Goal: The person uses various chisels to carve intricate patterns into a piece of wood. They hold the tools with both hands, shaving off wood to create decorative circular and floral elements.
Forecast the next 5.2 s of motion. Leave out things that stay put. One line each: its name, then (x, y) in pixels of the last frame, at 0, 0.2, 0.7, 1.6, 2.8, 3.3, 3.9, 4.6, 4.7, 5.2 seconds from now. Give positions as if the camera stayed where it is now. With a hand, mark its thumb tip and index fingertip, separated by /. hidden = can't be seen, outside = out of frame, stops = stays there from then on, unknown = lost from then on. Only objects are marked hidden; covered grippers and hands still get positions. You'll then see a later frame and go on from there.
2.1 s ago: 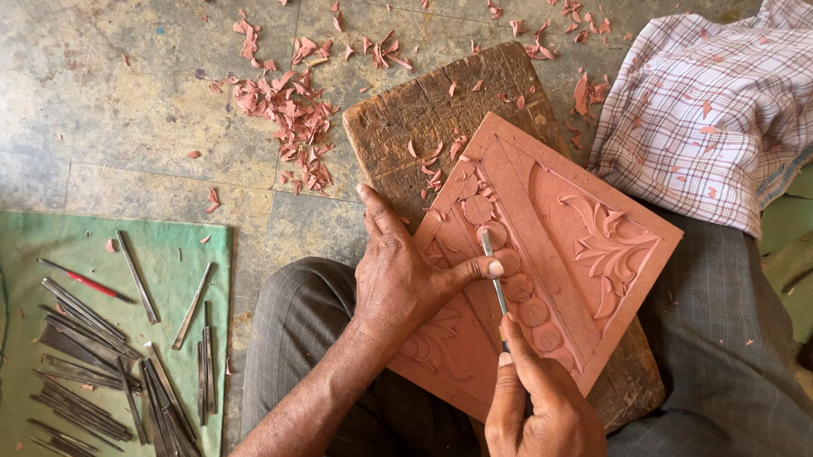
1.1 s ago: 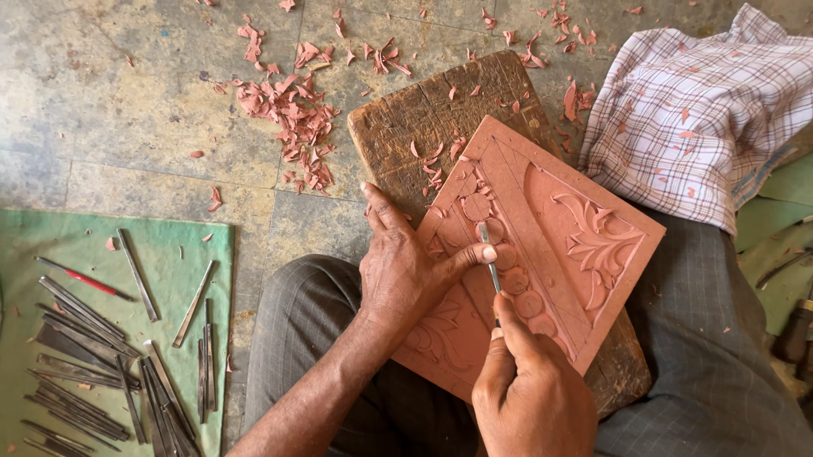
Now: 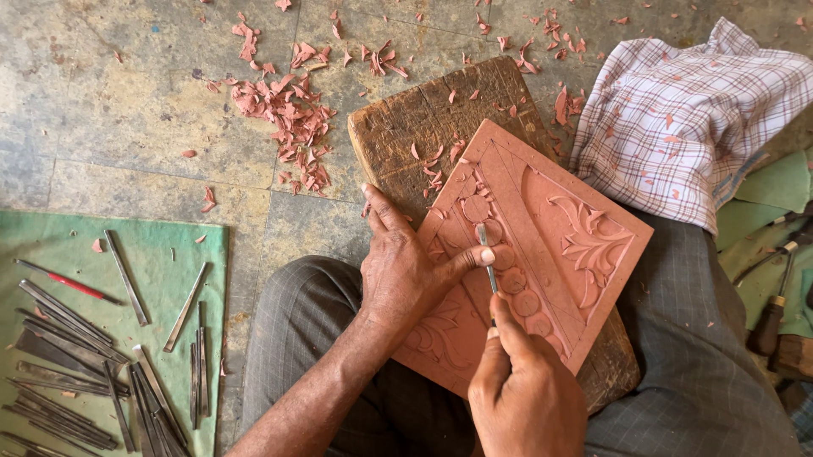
chisel with dark handle and brass ferrule: (495, 292) (495, 290) (541, 297) (526, 293) (502, 304) (508, 289) (508, 301) (513, 268) (520, 275) (515, 295)
carved reddish wooden panel: (507, 275) (504, 277) (506, 272) (500, 270) (508, 266) stops
left hand: (490, 261)/(360, 191) (491, 259)/(360, 189) (451, 220)/(359, 191) (474, 301)/(460, 308) (497, 262)/(367, 198) (498, 244)/(365, 194) (499, 258)/(369, 193) (489, 227)/(360, 193) (496, 231)/(362, 192) (504, 249)/(369, 192)
right hand: (491, 331)/(499, 298) (495, 326)/(498, 292) (548, 337)/(553, 299) (537, 329)/(540, 296) (508, 340)/(514, 310) (516, 322)/(515, 291) (519, 336)/(521, 306) (531, 308)/(529, 272) (535, 311)/(533, 275) (529, 331)/(527, 300)

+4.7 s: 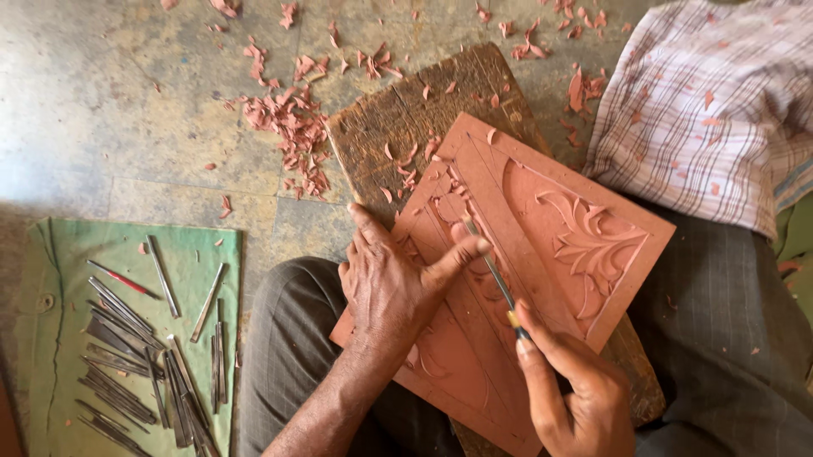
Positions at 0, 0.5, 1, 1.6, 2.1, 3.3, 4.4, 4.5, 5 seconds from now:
chisel with dark handle and brass ferrule: (509, 302) (518, 321) (519, 307) (529, 314) (533, 315) (548, 287) (528, 330) (528, 328) (521, 312)
left hand: (484, 250)/(346, 208) (495, 270)/(351, 208) (489, 258)/(347, 213) (495, 265)/(348, 212) (496, 266)/(344, 212) (486, 254)/(346, 217) (502, 279)/(354, 214) (503, 277)/(355, 214) (498, 261)/(349, 208)
right hand: (526, 345)/(525, 303) (532, 364)/(533, 327) (534, 350)/(533, 309) (550, 357)/(542, 319) (557, 360)/(546, 321) (593, 323)/(570, 289) (541, 371)/(540, 338) (542, 369)/(542, 333) (542, 355)/(539, 318)

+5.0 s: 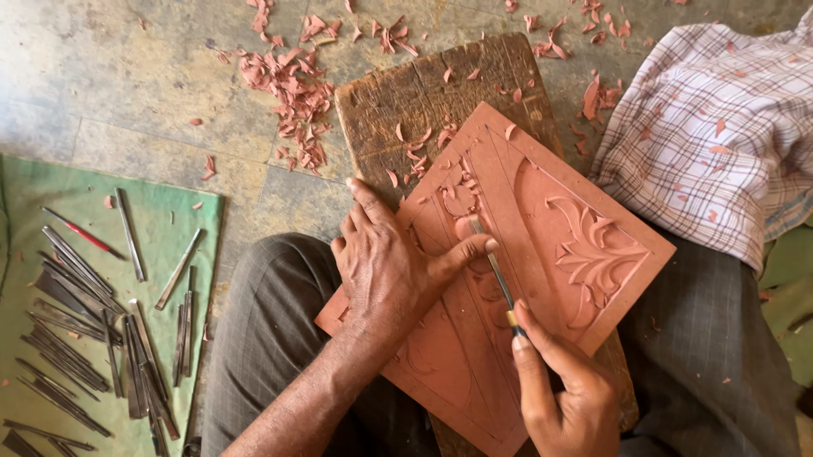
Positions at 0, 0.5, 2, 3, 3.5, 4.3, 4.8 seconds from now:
chisel with dark handle and brass ferrule: (509, 303) (515, 309) (516, 302) (576, 308) (514, 325) (512, 318) (511, 315)
left hand: (495, 250)/(347, 179) (492, 257)/(348, 185) (491, 249)/(350, 181) (498, 277)/(353, 184) (501, 278)/(358, 188) (495, 269)/(359, 190) (497, 263)/(360, 184)
right hand: (525, 347)/(527, 310) (528, 351)/(528, 314) (528, 334)/(528, 296) (575, 366)/(586, 318) (521, 365)/(524, 331) (521, 355)/(523, 322) (517, 353)/(520, 315)

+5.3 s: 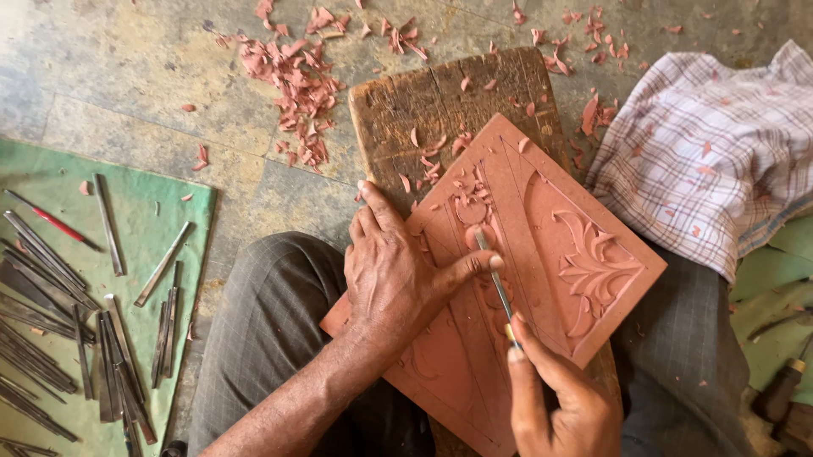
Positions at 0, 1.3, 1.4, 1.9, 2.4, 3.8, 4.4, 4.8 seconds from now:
chisel with dark handle and brass ferrule: (508, 315) (525, 321) (506, 328) (498, 325) (497, 323) (489, 307) (488, 322) (486, 316)
carved reddish wooden panel: (493, 288) (487, 293) (488, 292) (491, 292) (491, 293) (480, 295) stops
left hand: (493, 268)/(360, 189) (495, 290)/(355, 191) (496, 289)/(360, 189) (495, 280)/(359, 190) (492, 279)/(360, 191) (486, 264)/(354, 187) (485, 285)/(355, 192) (481, 275)/(351, 192)
right hand: (519, 352)/(518, 321) (528, 370)/(537, 332) (509, 370)/(516, 334) (500, 367)/(506, 335) (498, 364)/(506, 328) (491, 346)/(496, 311) (485, 367)/(492, 329) (485, 358)/(490, 322)

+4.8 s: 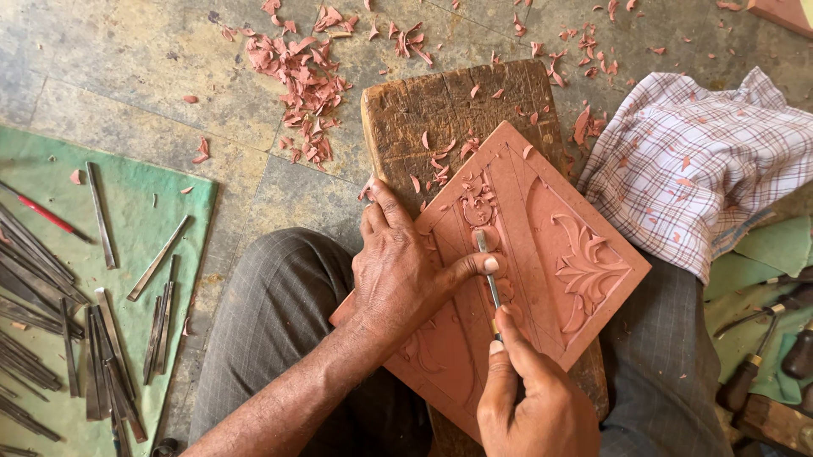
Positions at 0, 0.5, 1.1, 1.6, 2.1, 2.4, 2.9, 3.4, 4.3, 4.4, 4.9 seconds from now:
chisel with dark handle and brass ferrule: (498, 307) (554, 298) (530, 317) (527, 317) (528, 309) (529, 305) (538, 295) (542, 285) (546, 268) (545, 267) (554, 303)
left hand: (495, 268)/(369, 186) (498, 273)/(373, 183) (531, 356)/(531, 285) (528, 350)/(525, 282) (525, 350)/(522, 279) (523, 354)/(523, 272) (525, 364)/(520, 265) (534, 368)/(517, 262) (532, 366)/(509, 257) (527, 363)/(509, 258) (511, 329)/(515, 275)
right hand: (498, 345)/(502, 313) (558, 354)/(568, 308) (544, 356)/(541, 325) (543, 358)/(539, 324) (543, 347)/(537, 314) (548, 342)/(541, 308) (565, 327)/(550, 298) (575, 316)/(559, 290) (579, 294)/(559, 269) (574, 289)/(559, 269) (566, 347)/(568, 309)

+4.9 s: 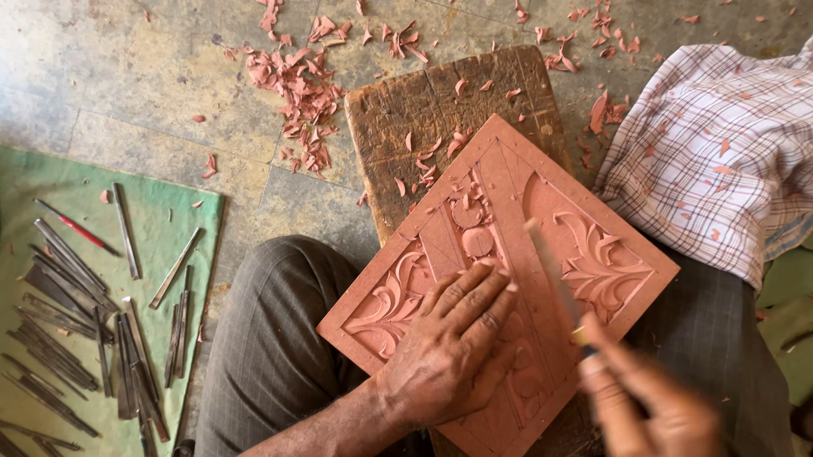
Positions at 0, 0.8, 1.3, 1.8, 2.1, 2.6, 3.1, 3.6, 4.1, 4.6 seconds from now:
chisel with dark handle and brass ferrule: (573, 320) (518, 323) (521, 315) (533, 317) (531, 306) (535, 302) (544, 299) (570, 314) (537, 332) (537, 323)
left hand: (508, 350)/(510, 290) (486, 347)/(508, 288) (491, 344)/(509, 281) (494, 345)/(514, 279) (494, 345)/(506, 267) (500, 347)/(507, 265) (497, 347)/(511, 266) (487, 348)/(504, 291) (488, 347)/(512, 286) (490, 342)/(509, 281)
right hand: (587, 373)/(589, 328) (528, 371)/(526, 334) (536, 360)/(532, 325) (551, 356)/(543, 322) (550, 343)/(543, 308) (561, 343)/(555, 309) (572, 339)/(561, 305) (584, 371)/(590, 327) (553, 375)/(548, 337) (553, 363)/(549, 324)

